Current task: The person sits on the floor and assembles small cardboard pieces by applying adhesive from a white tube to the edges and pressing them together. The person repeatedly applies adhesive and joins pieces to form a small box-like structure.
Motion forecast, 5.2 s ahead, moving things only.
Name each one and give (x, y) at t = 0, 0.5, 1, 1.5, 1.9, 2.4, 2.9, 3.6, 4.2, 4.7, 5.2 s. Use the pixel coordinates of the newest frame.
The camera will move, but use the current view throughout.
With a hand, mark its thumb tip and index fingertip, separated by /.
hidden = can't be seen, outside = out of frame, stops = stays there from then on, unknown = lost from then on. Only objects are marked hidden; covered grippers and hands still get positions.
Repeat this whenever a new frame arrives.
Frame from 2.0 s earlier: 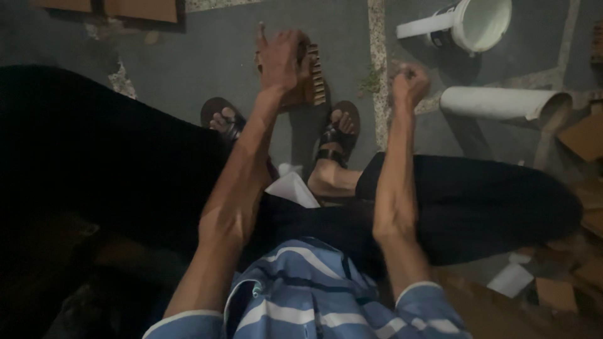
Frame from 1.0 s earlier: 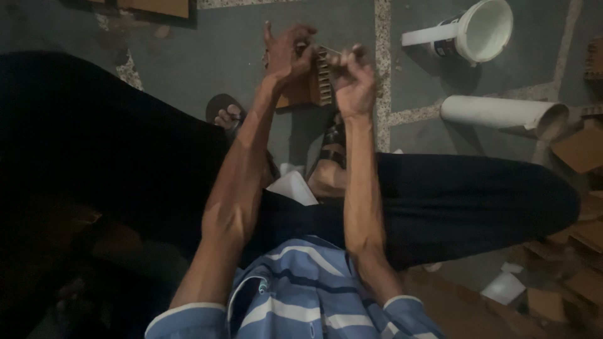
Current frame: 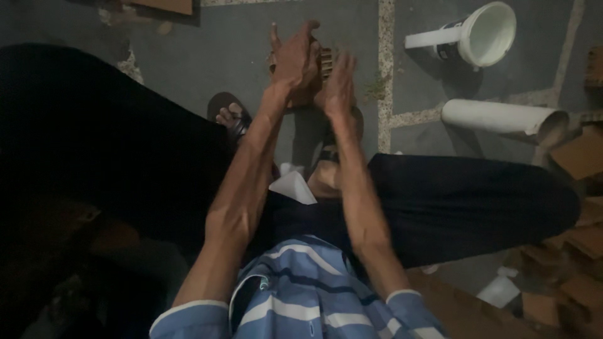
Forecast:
three-sided cardboard corner piece: (305, 79) (304, 82) (300, 80) (298, 82) (298, 82) (300, 79) (297, 75) (300, 80) (299, 75) (307, 53) (316, 105)
left hand: (316, 47)/(317, 25) (304, 57)/(314, 16) (285, 66)/(272, 36) (262, 50)/(258, 45) (261, 66)/(252, 65) (287, 81)/(275, 89) (307, 107)/(303, 116) (326, 120)/(330, 122) (300, 122)/(298, 125) (309, 89)/(300, 69) (286, 83)/(296, 76)
right hand: (313, 82)/(341, 50) (310, 71)/(324, 47) (305, 79)/(325, 47) (304, 82)/(326, 53) (303, 82)/(324, 55) (304, 75)/(331, 46) (312, 82)/(335, 95) (314, 84)/(336, 81) (312, 83)/(327, 82) (340, 62)/(345, 59) (320, 186)/(385, 59)

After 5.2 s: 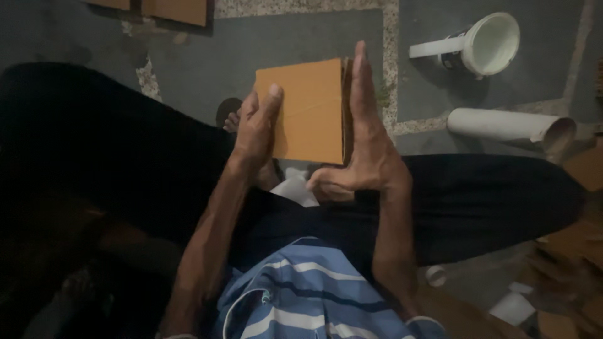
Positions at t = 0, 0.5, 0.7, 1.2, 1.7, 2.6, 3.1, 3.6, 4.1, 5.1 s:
three-sided cardboard corner piece: (305, 111) (302, 149) (306, 154) (307, 152) (310, 146) (320, 149) (321, 133) (316, 137) (331, 156) (326, 157)
yellow rubber band: (318, 104) (320, 144) (325, 149) (325, 146) (329, 143) (338, 151) (336, 132) (329, 135) (341, 159) (339, 169)
left hand: (276, 90)/(289, 83) (295, 137)/(287, 107) (298, 142)/(294, 112) (301, 133)/(301, 113) (304, 135)/(307, 117) (314, 140)/(311, 117) (300, 123)/(302, 108) (290, 131)/(297, 116) (313, 144)/(312, 117) (314, 145)/(311, 117)
right hand: (309, 190)/(367, 67) (298, 203)/(352, 109) (300, 205)/(355, 114) (297, 201)/(359, 113) (308, 191)/(361, 126) (312, 208)/(373, 114) (347, 334)/(340, 258) (357, 217)/(352, 187) (374, 163)/(376, 157) (439, 192)/(463, 120)

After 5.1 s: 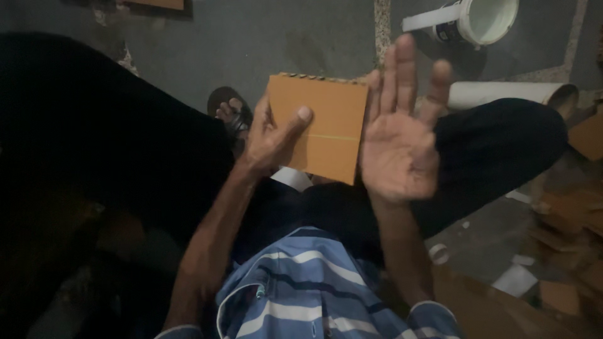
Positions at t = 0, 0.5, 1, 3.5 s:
three-sided cardboard corner piece: (318, 126) (317, 121) (279, 44) hidden
yellow rubber band: (332, 137) (329, 134) (293, 44) hidden
L-shaped cardboard piece: (156, 4) (156, 4) (156, 4) (291, 62)
left hand: (305, 112)/(301, 87) (308, 109)/(302, 83) (256, 45)/(236, 36) (263, 2)/outside
right hand: (431, 142)/(454, 66) (432, 132)/(467, 44) (290, 121)/(337, 63) (310, 56)/(321, 38)

